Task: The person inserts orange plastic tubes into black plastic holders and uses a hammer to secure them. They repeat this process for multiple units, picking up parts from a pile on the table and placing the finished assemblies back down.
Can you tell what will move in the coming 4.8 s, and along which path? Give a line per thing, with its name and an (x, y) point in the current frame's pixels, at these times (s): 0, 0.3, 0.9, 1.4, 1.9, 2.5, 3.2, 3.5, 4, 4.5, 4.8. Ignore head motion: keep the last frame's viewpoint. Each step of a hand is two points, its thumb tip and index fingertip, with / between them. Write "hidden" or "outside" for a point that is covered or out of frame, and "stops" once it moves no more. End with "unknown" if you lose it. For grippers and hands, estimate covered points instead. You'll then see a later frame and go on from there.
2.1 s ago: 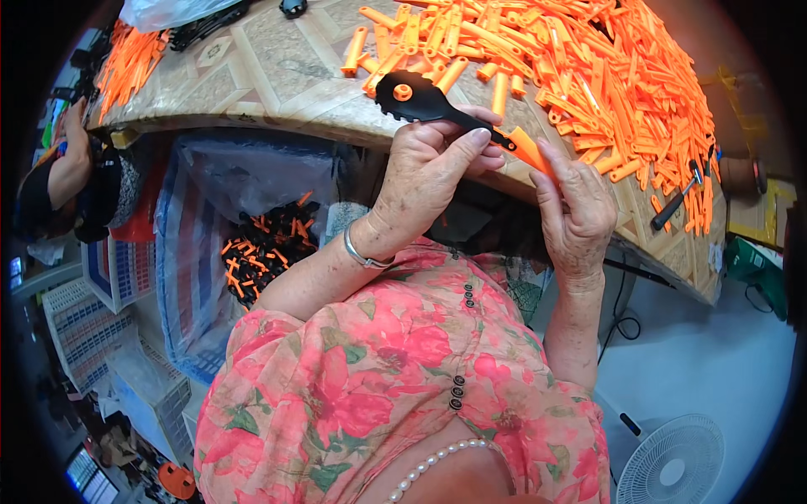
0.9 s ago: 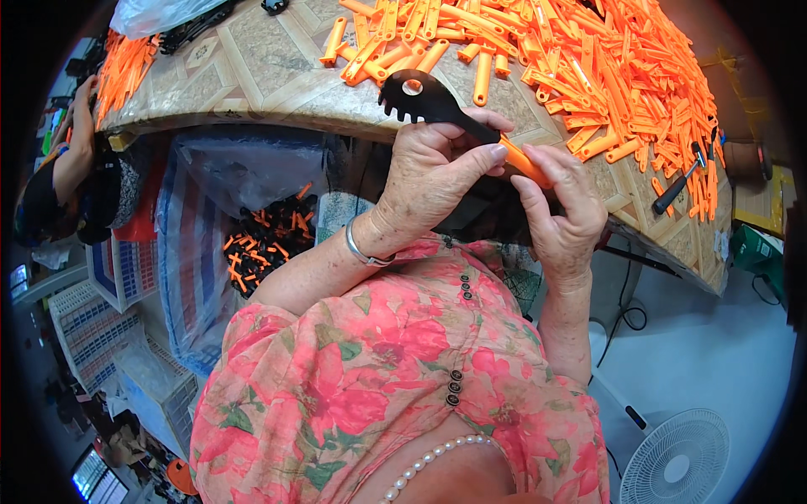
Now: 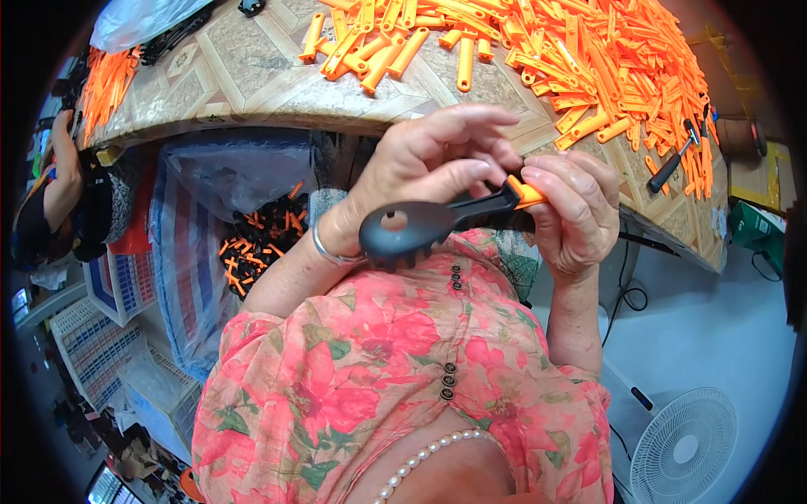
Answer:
black pasta spoon head: (429, 224) (425, 235) (429, 204) (437, 195) (438, 194) (441, 194) (443, 195) (453, 154) (434, 191) (306, 199) hidden
orange plastic handle: (530, 194) (510, 185) (474, 118) (471, 109) (470, 105) (468, 99) (468, 100) (476, 104) (471, 108) (243, 136) hidden
small hammer with black grip: (672, 163) (672, 163) (688, 151) (520, 158) (518, 155) (510, 160) (517, 167) (564, 146) (529, 169) (696, 127) (701, 131)
left hand: (493, 168)/(512, 120) (468, 201)/(504, 195) (457, 160)/(475, 154) (457, 150)/(473, 155) (458, 148)/(472, 152) (464, 144)/(475, 155) (462, 141)/(474, 153) (464, 149)/(470, 158) (458, 147)/(471, 160) (281, 163)/(294, 160) (211, 236)/(220, 238)
right hand: (517, 189)/(529, 170) (508, 195)/(522, 160) (677, 173)/(692, 162) (553, 208)/(547, 167) (554, 209)/(543, 166) (549, 214)/(530, 174) (550, 212)/(543, 174) (568, 205)/(571, 167) (552, 217)/(540, 179) (678, 164)/(695, 144) (688, 144)/(700, 137)

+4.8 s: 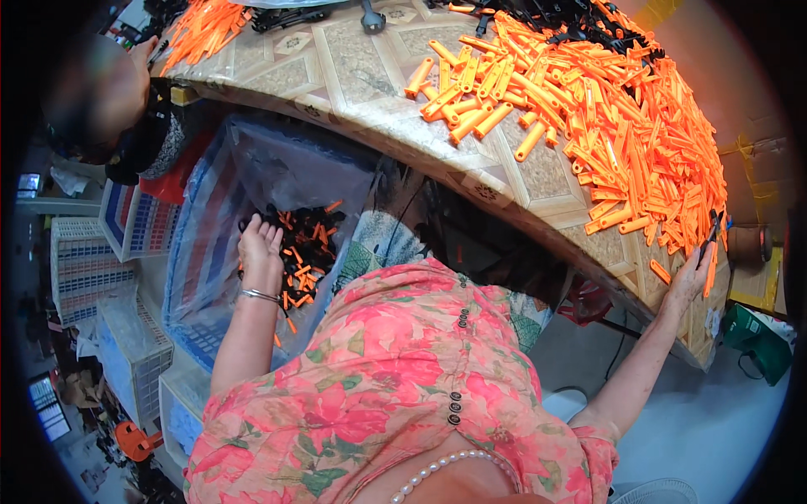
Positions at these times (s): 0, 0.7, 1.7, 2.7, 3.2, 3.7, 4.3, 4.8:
black pasta spoon head: hidden hidden (543, 16) (575, 210) (533, 208) (537, 238) (510, 250) (504, 249)
orange plastic handle: hidden hidden hidden hidden hidden hidden (590, 208) (577, 232)
left hand: (253, 214)/(259, 220) (548, 41)/(535, 24) (523, 24)/(523, 19) (536, 183)/(545, 175) (518, 158)/(536, 160) (540, 189)/(555, 192) (556, 207)/(568, 212) (546, 216)/(553, 245)
right hand: (697, 247)/(710, 242) (606, 236)/(616, 215) (639, 261)/(655, 248) (606, 192)/(629, 180) (612, 198)/(623, 194) (663, 200)/(671, 194) (594, 217)/(599, 206) (566, 229)/(568, 218)

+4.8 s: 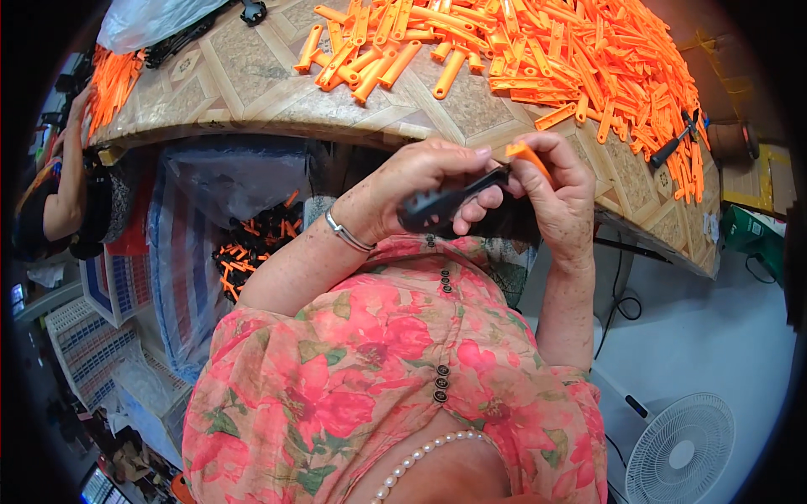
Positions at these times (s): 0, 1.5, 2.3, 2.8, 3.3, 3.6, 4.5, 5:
black pasta spoon head: (448, 202) (447, 113) (446, 115) (461, 115) (469, 119) (486, 119) (444, 217) (444, 213)
orange plastic handle: (531, 160) (515, 172) (518, 182) (530, 190) hidden hidden (509, 146) (493, 138)
left hand: (486, 152)/(505, 182) (489, 145)/(496, 138) (487, 149)/(498, 146) (507, 179)/(510, 157) (506, 193)/(507, 172) (513, 192)/(517, 177) (483, 185)/(504, 178) (472, 179)/(491, 173)
right hand: (517, 160)/(517, 146) (505, 174)/(516, 145) (505, 177)/(510, 152) (508, 178)/(521, 180) (502, 191)/(511, 199) (514, 195)/(523, 201) (554, 157)/(563, 128) (561, 133)/(558, 119)

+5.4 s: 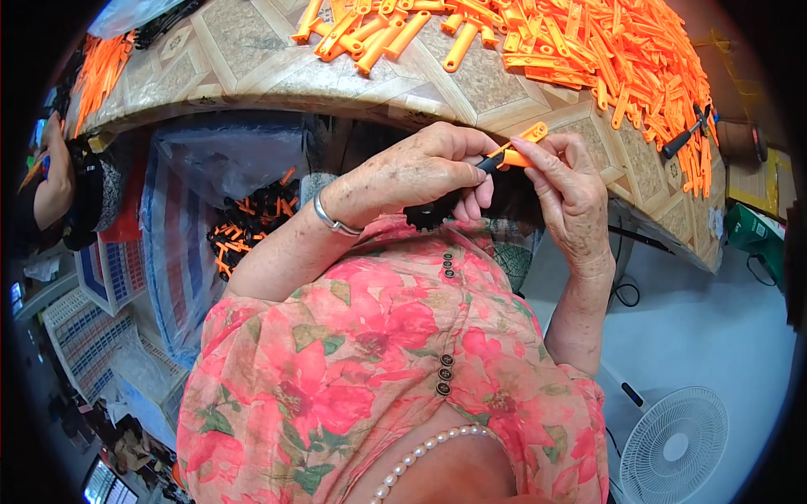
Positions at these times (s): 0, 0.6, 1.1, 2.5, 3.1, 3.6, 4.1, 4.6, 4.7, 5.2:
small hammer with black grip: (687, 134) (687, 134) (687, 134) (687, 134) (687, 134) (695, 131) (697, 143) (544, 171) (556, 162) (576, 171)
black pasta spoon head: (441, 204) (442, 218) (434, 226) hidden (437, 210) (444, 198) (455, 196) (460, 191) stops
orange plastic handle: (521, 141) (534, 186) (530, 190) (520, 186) (520, 198) (508, 131) (503, 114) (506, 106) stops
orange plastic handle cover: (520, 159) (534, 192) (529, 196) (519, 187) (522, 200) (514, 131) (507, 114) (508, 107) stops
left hand: (489, 171)/(507, 168) (496, 202)/(512, 208) (501, 202)/(495, 201) (487, 188)/(485, 176) (502, 195)/(501, 208) (487, 173)/(497, 170) (489, 158)/(499, 157) (492, 148)/(504, 155) stops
right hand: (529, 172)/(517, 142) (533, 201)/(520, 171) (525, 202)/(513, 174) (511, 191)/(518, 179) (526, 203)/(525, 182) (668, 138)/(698, 133) (689, 158)/(695, 143) (569, 220)/(568, 183) (577, 220)/(583, 182) (578, 219)/(586, 182)

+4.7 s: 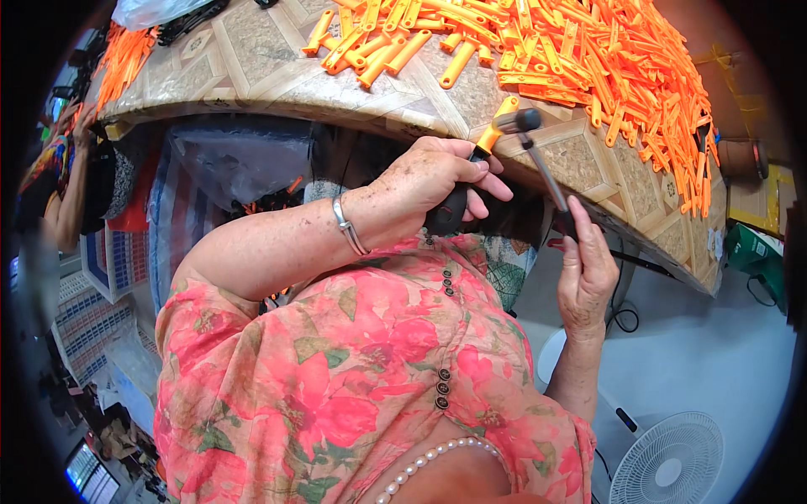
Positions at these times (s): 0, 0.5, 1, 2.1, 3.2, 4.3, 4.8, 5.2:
small hammer with black grip: (547, 178) (566, 187) (534, 174) (530, 170) (698, 175) (696, 171) (692, 176) (692, 176)
black pasta spoon head: hidden hidden hidden hidden hidden outside (502, 159) (507, 119)
left hand: (484, 162)/(497, 171) (484, 158)/(495, 170) (487, 153)/(496, 168) (465, 151)/(481, 162) outside outside (493, 121)/(524, 142) (506, 149)/(531, 153)
right hand: (567, 236)/(573, 198) (568, 235)/(575, 197) (559, 229)/(563, 191) (556, 226)/(557, 187) (682, 181)/(699, 180) (670, 170)/(694, 167) (563, 139)/(558, 116) (573, 162)/(581, 148)

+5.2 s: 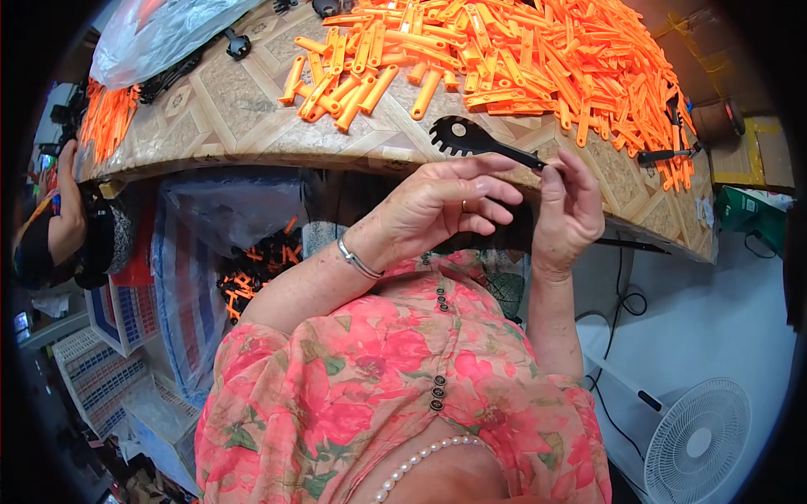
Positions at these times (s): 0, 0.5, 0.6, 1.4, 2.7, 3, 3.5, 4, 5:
black pasta spoon head: (479, 140) (433, 131) (425, 127) (414, 124) (412, 128) (417, 131) (422, 137) (423, 137) (411, 252)
orange plastic handle: hidden hidden hidden hidden (489, 166) (500, 172) (504, 182) (512, 197) (494, 238)
left hand: (482, 169)/(507, 168) (465, 149)/(474, 146) (460, 144)/(469, 138) (452, 141)/(462, 133) (457, 150)/(468, 141) (474, 168)/(479, 150) (482, 190)/(485, 158) (485, 194)/(478, 156) (474, 226)/(484, 270)
right hand: (548, 169)/(553, 154) (543, 155)/(560, 132) (577, 132)/(594, 113) (538, 116)/(549, 86) (498, 177)/(496, 154) (494, 179)/(497, 158) (495, 182)/(498, 172) (490, 189)/(499, 185) (500, 242)/(501, 230)

